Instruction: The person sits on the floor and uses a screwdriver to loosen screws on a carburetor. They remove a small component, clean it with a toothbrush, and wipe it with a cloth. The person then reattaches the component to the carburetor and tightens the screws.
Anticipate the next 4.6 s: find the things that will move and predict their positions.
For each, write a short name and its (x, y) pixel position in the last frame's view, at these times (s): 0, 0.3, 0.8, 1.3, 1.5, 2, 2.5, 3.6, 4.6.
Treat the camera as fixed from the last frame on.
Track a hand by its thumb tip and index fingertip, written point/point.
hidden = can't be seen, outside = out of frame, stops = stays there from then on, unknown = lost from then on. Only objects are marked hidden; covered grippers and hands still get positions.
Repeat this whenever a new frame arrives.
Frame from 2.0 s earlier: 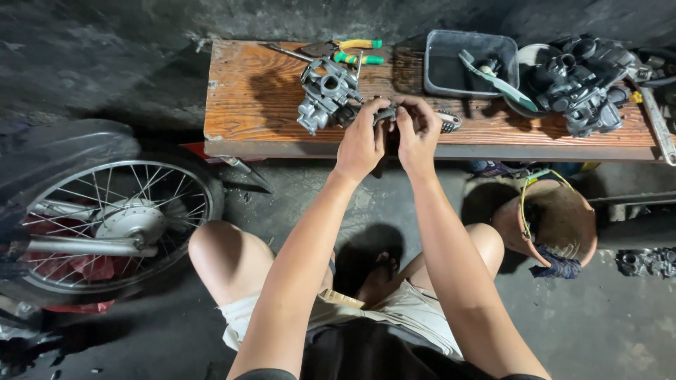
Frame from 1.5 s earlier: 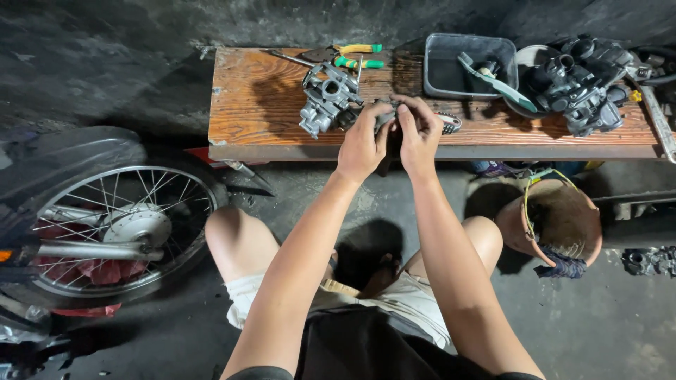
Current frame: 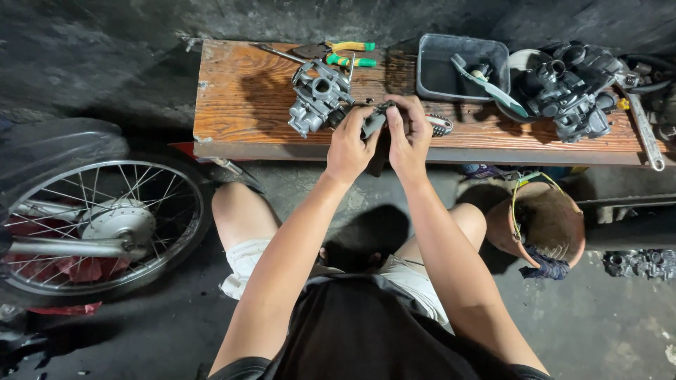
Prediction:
grey cloth: (374, 127) (373, 129) (377, 130) (376, 132) (377, 132) (377, 132) (377, 126) (378, 134) (395, 129)
small metal carburetor component: (384, 108) (384, 110) (384, 113) (389, 104) (389, 100) (391, 104) (393, 102) (388, 122) hidden
left hand: (378, 125)/(372, 110) (387, 126)/(372, 117) (386, 128)/(374, 113) (377, 121)/(380, 104) (372, 121)/(381, 104) (375, 124)/(383, 108) (374, 118)/(381, 106) (383, 121)/(388, 106) (373, 136)/(378, 133)
right hand: (390, 108)/(383, 99) (393, 108)/(385, 102) (430, 101)/(423, 98) (398, 116)/(402, 106) (388, 116)/(393, 112) (396, 117)/(396, 112) (406, 112)/(405, 106) (384, 133)/(386, 113) (411, 128)/(406, 117)

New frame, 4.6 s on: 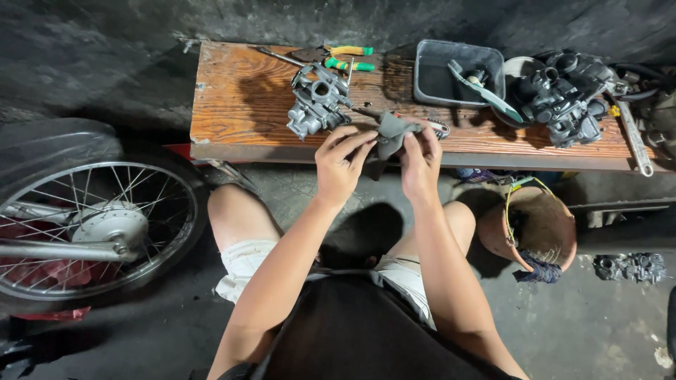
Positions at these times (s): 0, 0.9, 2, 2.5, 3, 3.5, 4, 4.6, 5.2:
silver carburetor: (318, 99) (318, 99) (318, 99) (318, 99) (313, 95) (302, 94) (314, 99) (322, 111) (325, 106)
grey cloth: (392, 134) (367, 147) (246, 76) (246, 69) stops
small metal carburetor component: hidden hidden (372, 124) (374, 128) (373, 128) (371, 129) (363, 111) stops
left hand: (371, 140)/(376, 137) (364, 142)/(370, 132) (269, 84)/(255, 68) (334, 125)/(317, 63) (317, 105)/(298, 77) (305, 100)/(279, 73) (336, 120)/(291, 77) (317, 117)/(306, 89) (329, 120)/(298, 82)
right hand: (407, 133)/(403, 122) (368, 147)/(368, 125) (375, 129)/(373, 122) (378, 132)/(375, 128) (376, 131)/(371, 125) (376, 132)/(370, 126) (367, 117)/(363, 111) (369, 116)/(361, 120) (367, 111)/(357, 114)

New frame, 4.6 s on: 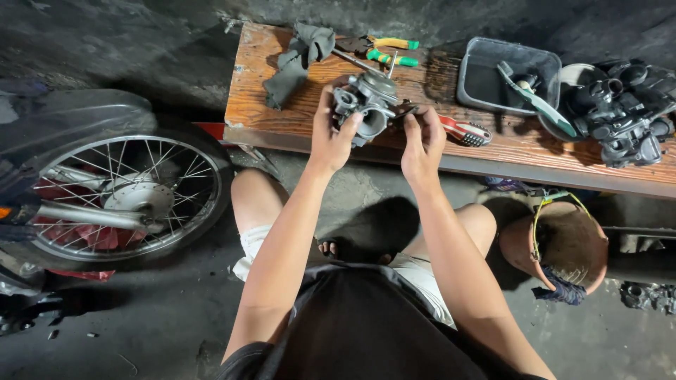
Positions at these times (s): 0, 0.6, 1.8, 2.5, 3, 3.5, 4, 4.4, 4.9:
small metal carburetor component: (408, 110) (410, 107) (413, 106) (388, 108) (387, 110) (386, 108) (390, 124) (391, 127) (391, 119)
left hand: (359, 112)/(351, 82) (371, 117)/(344, 74) (372, 115)/(350, 77) (373, 123)/(357, 98) (376, 123)/(353, 114) (381, 113)/(359, 104) (375, 108)/(357, 109) (375, 114)/(357, 113) (378, 108)/(360, 108)
right hand: (411, 116)/(402, 120) (410, 110)/(399, 113) (414, 115)/(422, 101) (388, 107)/(390, 101) (386, 102)/(387, 97) (384, 98)/(387, 96) (436, 81)/(432, 79) (416, 99)/(425, 102) (404, 103)/(404, 102)

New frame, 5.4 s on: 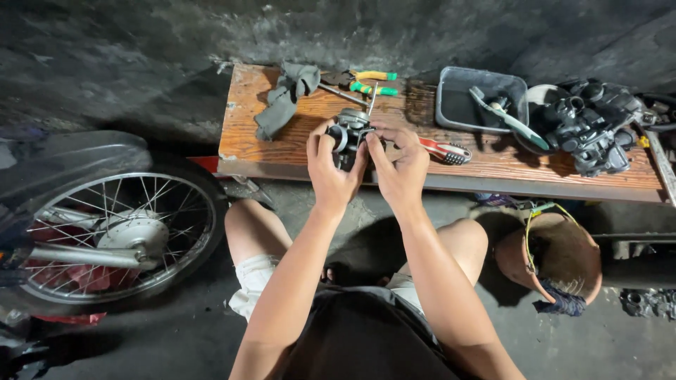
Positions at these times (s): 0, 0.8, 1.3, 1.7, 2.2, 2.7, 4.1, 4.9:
left hand: (366, 142)/(343, 146) (376, 153)/(364, 127) (379, 154)/(368, 130) (380, 154)/(369, 130) (382, 149)/(374, 129) (381, 153)/(373, 133) (375, 159)/(376, 127) (375, 156)/(373, 128)
right hand: (366, 135)/(369, 135) (372, 136)/(373, 135) (376, 138)/(378, 136) (373, 143)/(377, 138) (378, 152)/(384, 144) (369, 153)/(379, 142) (376, 151)/(379, 141) (391, 154)/(389, 141)

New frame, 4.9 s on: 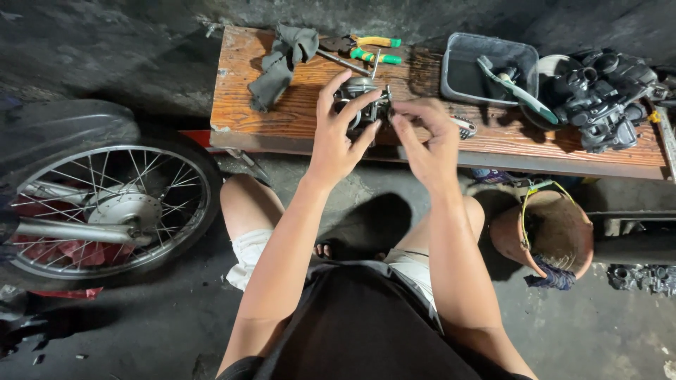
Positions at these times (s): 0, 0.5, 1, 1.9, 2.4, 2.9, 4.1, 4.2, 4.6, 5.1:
screwdriver with stars-and-stripes handle: (459, 127) (437, 121) (452, 126) (438, 126) (440, 128) (438, 131) (447, 132) (446, 131) stops
right hand: (397, 122)/(395, 108) (440, 136)/(442, 114) (465, 136)/(480, 124) (447, 136)/(463, 124) (450, 138)/(465, 125) (449, 140)/(462, 129) (462, 135)/(480, 128) (461, 135)/(479, 130) (459, 135)/(474, 129) (460, 130)/(476, 123)

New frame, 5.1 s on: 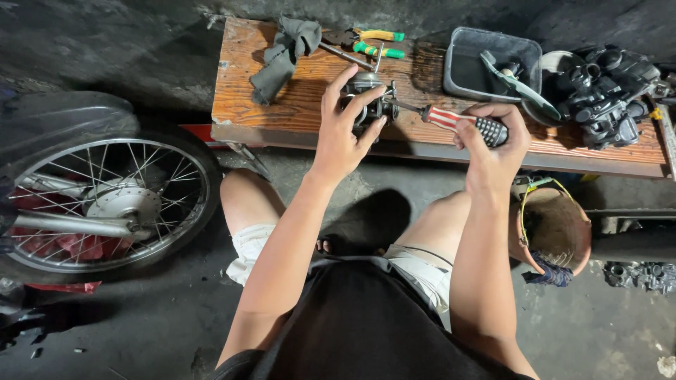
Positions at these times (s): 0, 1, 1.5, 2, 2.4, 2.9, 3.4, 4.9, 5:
silver carburetor: (367, 101) (365, 100) (364, 101) (360, 103) (361, 105) (361, 100) (356, 95) (352, 83) (350, 84)
small metal carburetor component: (392, 109) (389, 108) (389, 109) (382, 108) (384, 109) (383, 107) (381, 100) hidden hidden
screwdriver with stars-and-stripes handle: (449, 119) (446, 106) (443, 110) (427, 104) (408, 100) (404, 81) (433, 84) (433, 100) (433, 100)
left hand: (385, 120)/(383, 90) (379, 117)/(375, 87) (377, 118)/(372, 89) (366, 116)/(358, 86) (370, 117)/(361, 86) (368, 116)/(359, 84) (368, 113)/(359, 80) (363, 107)/(370, 79) (363, 107)/(369, 79)
right hand: (464, 125)/(480, 118) (488, 117)/(506, 76) (476, 128)/(490, 80) (459, 109)/(462, 80) (435, 98)/(448, 71) (436, 94)/(470, 72) (472, 86)/(505, 66) (481, 93)/(472, 88) (470, 109)/(471, 88)

